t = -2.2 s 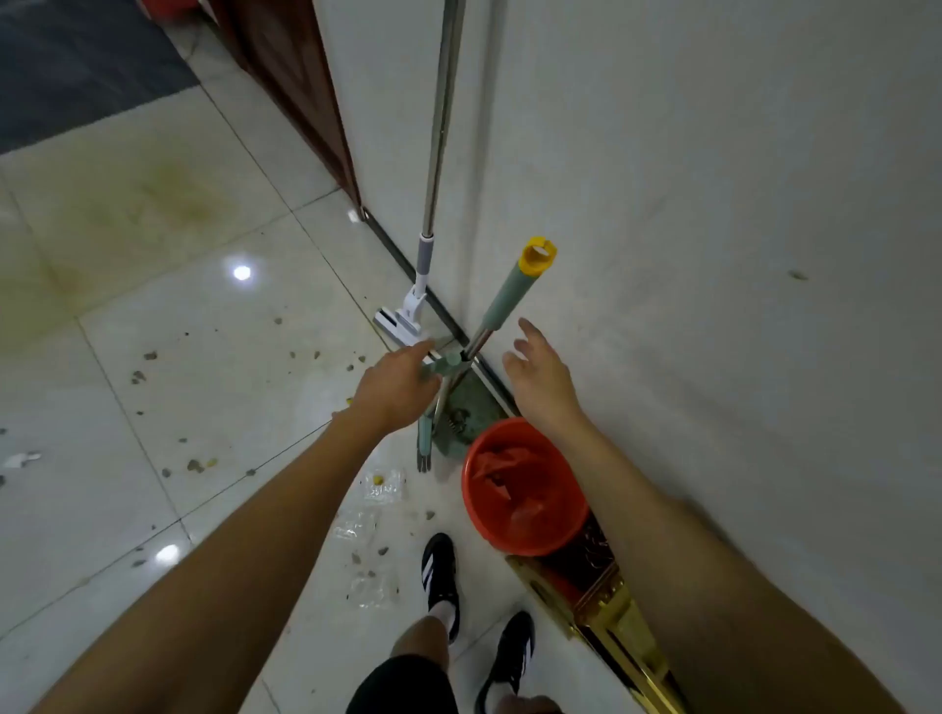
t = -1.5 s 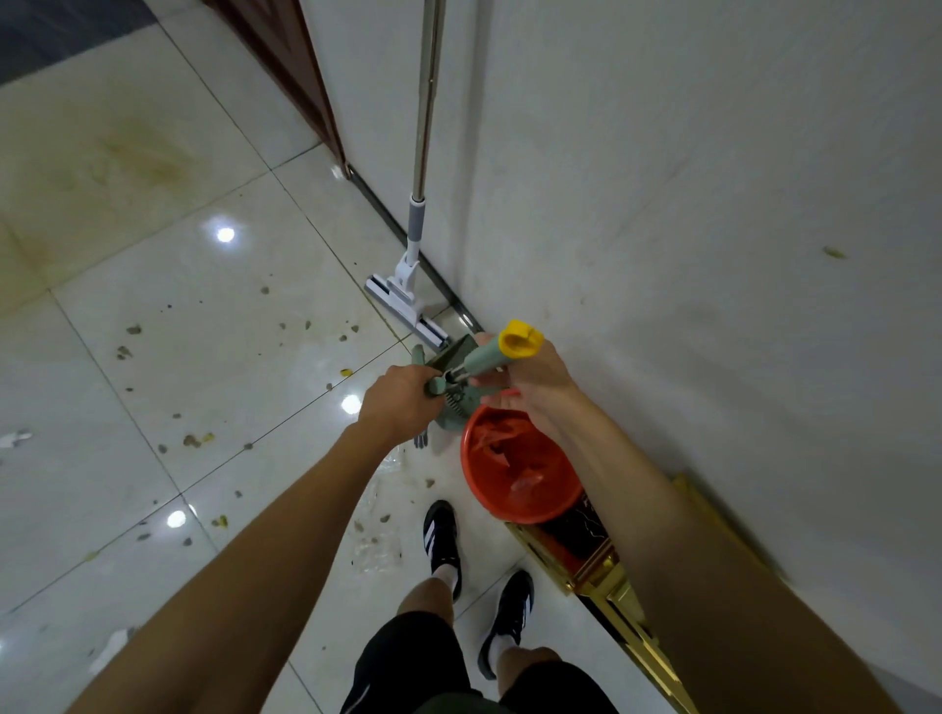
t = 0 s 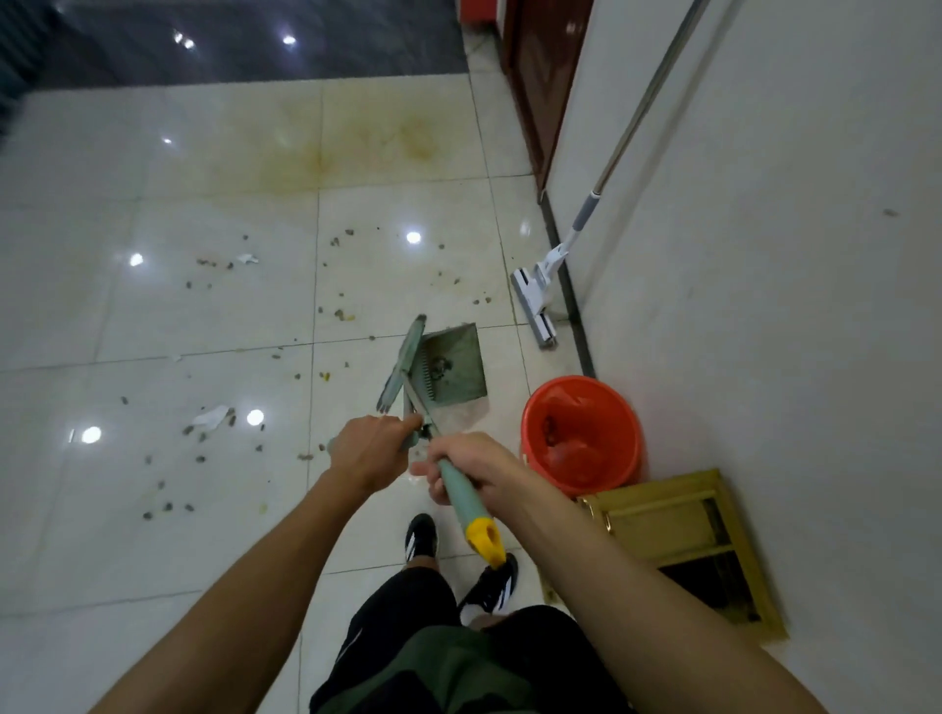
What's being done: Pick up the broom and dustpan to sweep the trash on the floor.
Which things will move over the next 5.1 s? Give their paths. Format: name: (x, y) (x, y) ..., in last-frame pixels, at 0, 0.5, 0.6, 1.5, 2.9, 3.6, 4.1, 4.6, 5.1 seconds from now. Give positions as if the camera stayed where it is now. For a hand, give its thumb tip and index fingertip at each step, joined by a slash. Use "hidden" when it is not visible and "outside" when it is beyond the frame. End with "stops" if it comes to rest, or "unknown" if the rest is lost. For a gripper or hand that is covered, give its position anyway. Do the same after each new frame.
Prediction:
green broom with yellow-tipped handle: (428, 424) (306, 495) (278, 505) (159, 537) outside outside outside outside (66, 540)
green long-handled dustpan: (446, 368) (297, 414) (271, 431) (109, 612) outside outside outside outside outside
left hand: (405, 440)/(414, 423) (271, 513)/(279, 491) (225, 513)/(232, 494) (73, 713)/(83, 689) outside outside outside outside outside
right hand: (432, 467)/(424, 459) (311, 553)/(309, 553) (295, 570)/(291, 571) (212, 603)/(212, 598) outside outside outside outside/(16, 610) (92, 570)/(107, 561)

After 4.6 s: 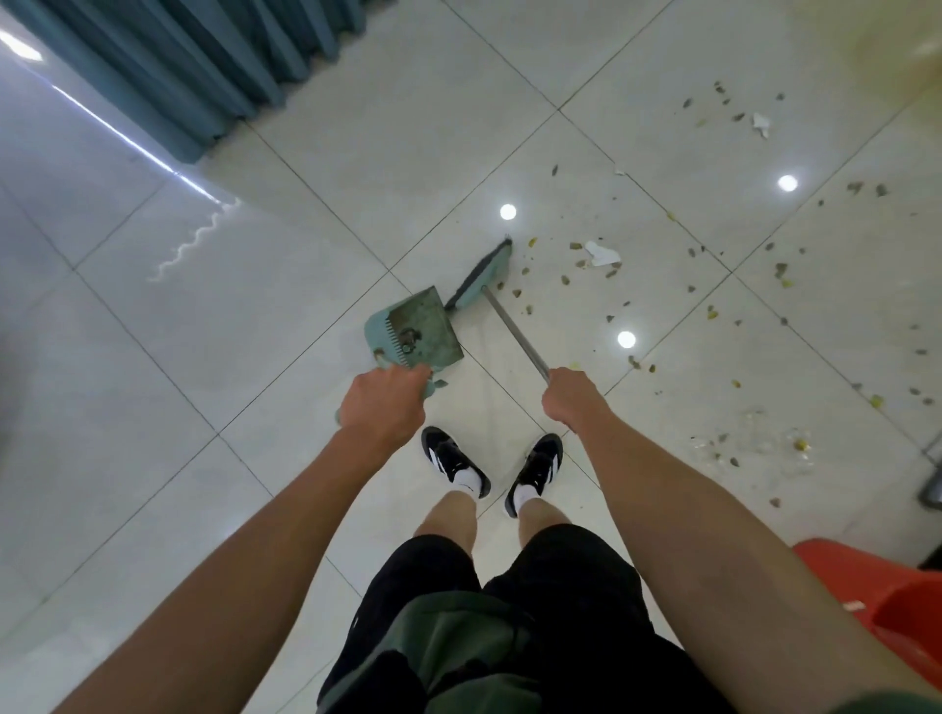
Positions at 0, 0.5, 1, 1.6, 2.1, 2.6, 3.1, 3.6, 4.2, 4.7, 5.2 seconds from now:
green broom with yellow-tipped handle: (514, 330) (617, 365) (571, 263) (439, 153) (513, 204) (597, 270) (582, 139) (563, 36) (599, 153) (631, 223) (651, 83)
green long-handled dustpan: (415, 336) (505, 344) (465, 258) (347, 125) (386, 144) (502, 217) (490, 87) outside (542, 3) (582, 87) outside
left hand: (412, 389)/(416, 378) (467, 385)/(485, 367) (411, 302)/(432, 290) (312, 152)/(321, 152) (357, 167)/(369, 165) (454, 201)/(467, 200) (437, 75)/(443, 77) outside (500, 2)/(514, 13) (553, 38)/(562, 53) outside
right hand: (562, 394)/(557, 388) (658, 441)/(654, 433) (615, 354)/(615, 345) (467, 218)/(473, 218) (545, 275)/(547, 276) (607, 348)/(606, 346) (583, 221)/(580, 225) (558, 92)/(557, 104) (583, 222)/(584, 227) (599, 284)/(600, 284) (612, 160)/(615, 167)

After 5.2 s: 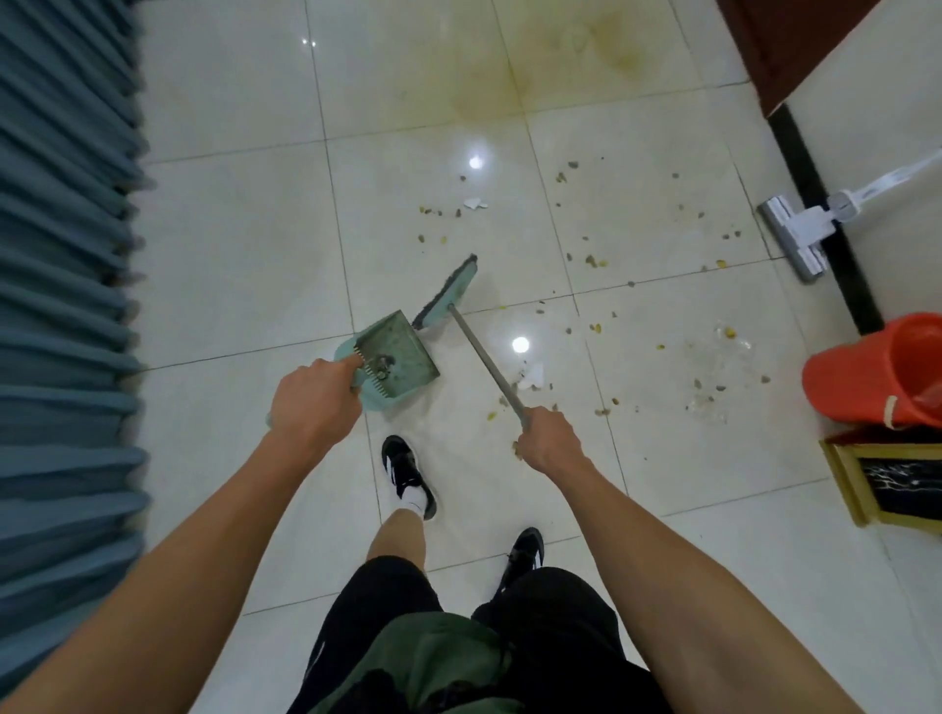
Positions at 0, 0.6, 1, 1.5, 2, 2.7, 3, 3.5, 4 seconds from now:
green broom with yellow-tipped handle: (484, 358) (414, 307) (472, 370) (511, 375) (419, 248) (382, 151) (396, 128) (426, 157) (454, 247)
green long-handled dustpan: (389, 361) (298, 284) (329, 330) (394, 332) (291, 211) (269, 119) (305, 93) (323, 89) (377, 137)
left hand: (344, 386)/(350, 380) (281, 325)/(287, 317) (325, 376)/(325, 375) (342, 380)/(347, 382) (253, 257)/(266, 255) (229, 156)/(245, 155) (259, 122)/(271, 124) (284, 108)/(293, 111) (329, 143)/(336, 151)
right hand: (533, 434)/(530, 425) (450, 362)/(452, 362) (512, 439)/(512, 434) (538, 460)/(538, 451) (460, 312)/(456, 317) (419, 204)/(419, 209) (425, 174)/(427, 177) (449, 214)/(450, 217) (451, 307)/(457, 309)

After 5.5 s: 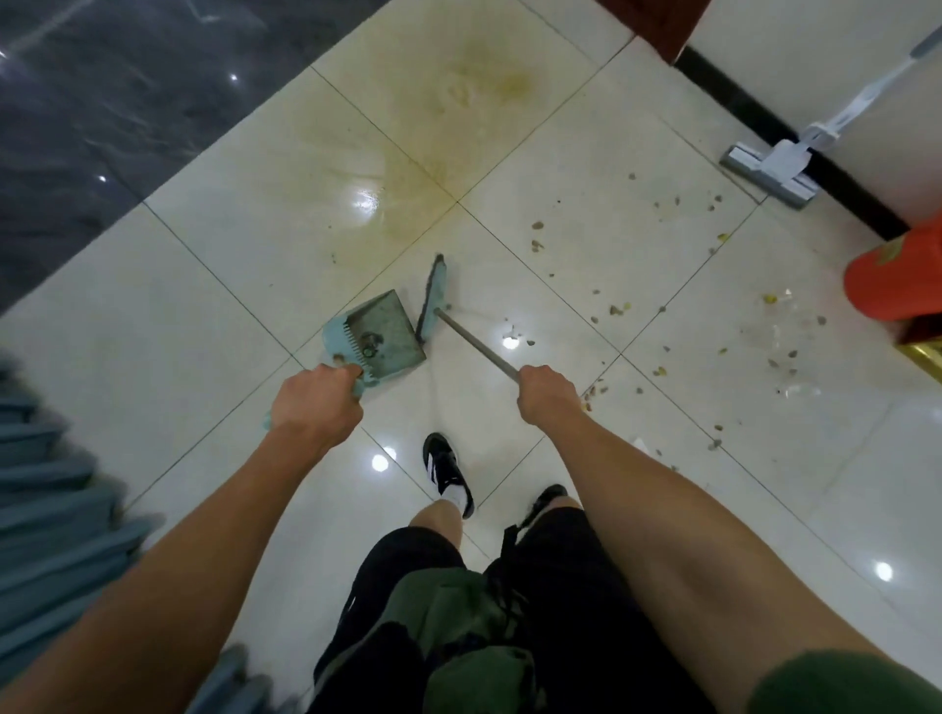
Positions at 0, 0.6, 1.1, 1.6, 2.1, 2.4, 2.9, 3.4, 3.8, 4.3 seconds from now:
green broom with yellow-tipped handle: (477, 343) (570, 347) (683, 411) (722, 434) (649, 301) (596, 234) (571, 176) (584, 193) (622, 262) (690, 381)
green long-handled dustpan: (375, 340) (475, 317) (604, 326) (663, 334) (554, 230) (497, 155) (489, 104) (514, 121) (544, 155) (634, 266)
left hand: (346, 389)/(352, 379) (448, 354)/(451, 346) (566, 354)/(568, 348) (614, 350)/(616, 345) (508, 262)/(512, 257) (457, 183)/(466, 177) (454, 136)/(461, 131) (477, 139)/(482, 141) (514, 173)/(519, 173) (591, 268)/(593, 269)
right hand: (533, 399)/(529, 389) (627, 408)/(619, 402) (728, 494)/(716, 473) (753, 533)/(743, 524) (688, 394)/(676, 381) (629, 300)/(625, 299) (593, 230)/(590, 233) (609, 257)/(606, 257) (645, 331)/(641, 331) (706, 453)/(703, 446)

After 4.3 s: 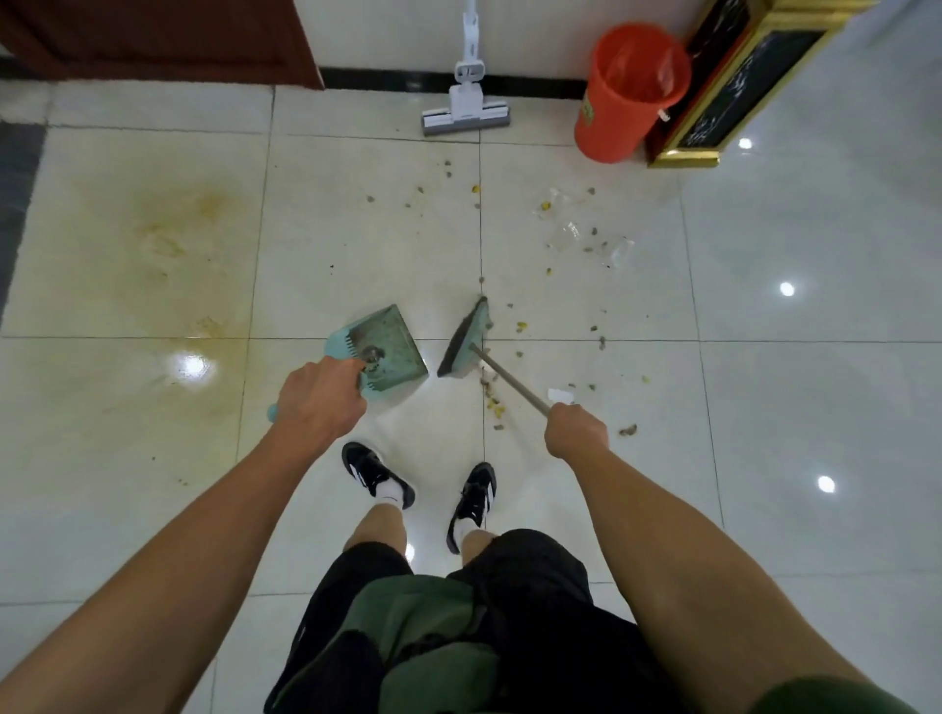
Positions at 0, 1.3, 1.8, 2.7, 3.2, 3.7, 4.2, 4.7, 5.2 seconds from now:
green broom with yellow-tipped handle: (509, 378) (284, 230) (320, 196) (450, 261) (387, 218) (337, 155) (325, 88) (377, 110) (415, 193)
green long-handled dustpan: (378, 353) (146, 225) (197, 175) (321, 167) (240, 156) (183, 106) (236, 58) (269, 51) (318, 76)
left hand: (343, 389)/(349, 383) (114, 260)/(123, 255) (166, 205)/(171, 201) (275, 180)/(284, 183) (181, 164)/(187, 166) (128, 122)/(136, 124) (183, 71)/(188, 72) (232, 54)/(234, 56) (279, 69)/(286, 74)
right hand: (562, 427)/(560, 418) (349, 264)/(350, 263) (376, 226)/(377, 227) (476, 318)/(476, 319) (414, 295)/(418, 293) (379, 211)/(379, 211) (362, 136)/(363, 140) (406, 157)/(409, 165) (413, 242)/(418, 250)

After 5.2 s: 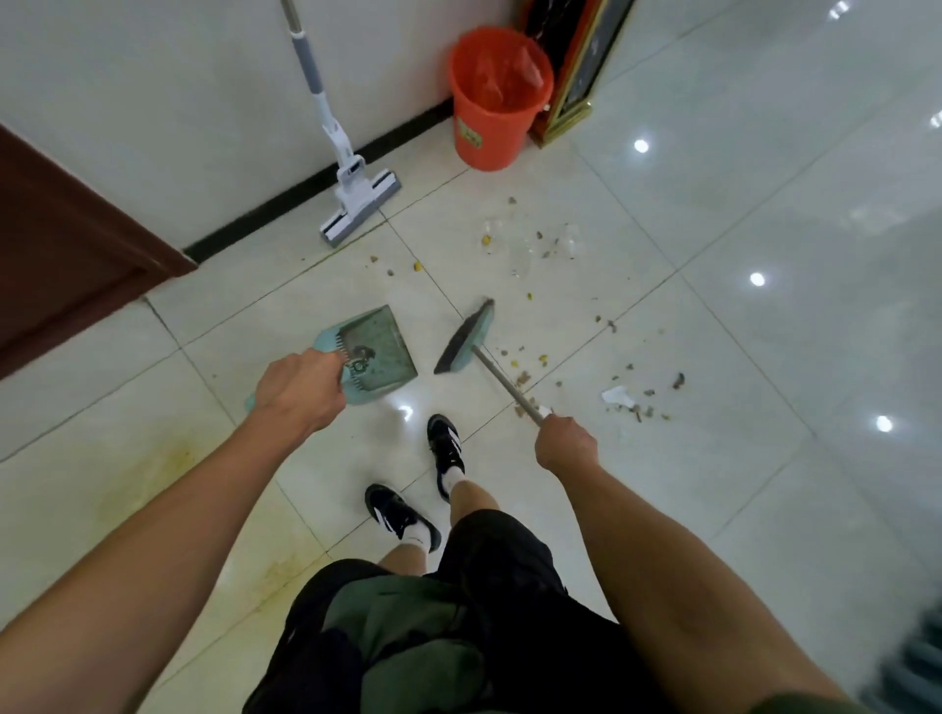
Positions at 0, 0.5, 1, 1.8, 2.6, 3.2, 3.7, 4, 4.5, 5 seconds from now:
green broom with yellow-tipped handle: (505, 381) (483, 363) (401, 293) (449, 261) (508, 334) (519, 234) (538, 156) (542, 176) (522, 218) (512, 242)
green long-handled dustpan: (367, 355) (372, 365) (297, 316) (357, 250) (405, 252) (424, 188) (475, 129) (487, 135) (459, 122) (469, 144)
left hand: (331, 380)/(333, 375) (332, 383)/(336, 376) (254, 349)/(256, 344) (319, 265)/(318, 261) (363, 242)/(371, 245) (380, 181)/(383, 184) (438, 129)/(439, 134) (450, 125)/(451, 130) (426, 115)/(429, 120) (436, 123)/(443, 128)
right hand: (553, 435)/(550, 432) (539, 436)/(530, 431) (469, 346)/(461, 344) (497, 309)/(492, 307) (533, 406)/(532, 401) (538, 319)/(530, 314) (546, 210)/(544, 213) (552, 236)/(549, 238) (521, 283)/(521, 285) (496, 307)/(499, 307)

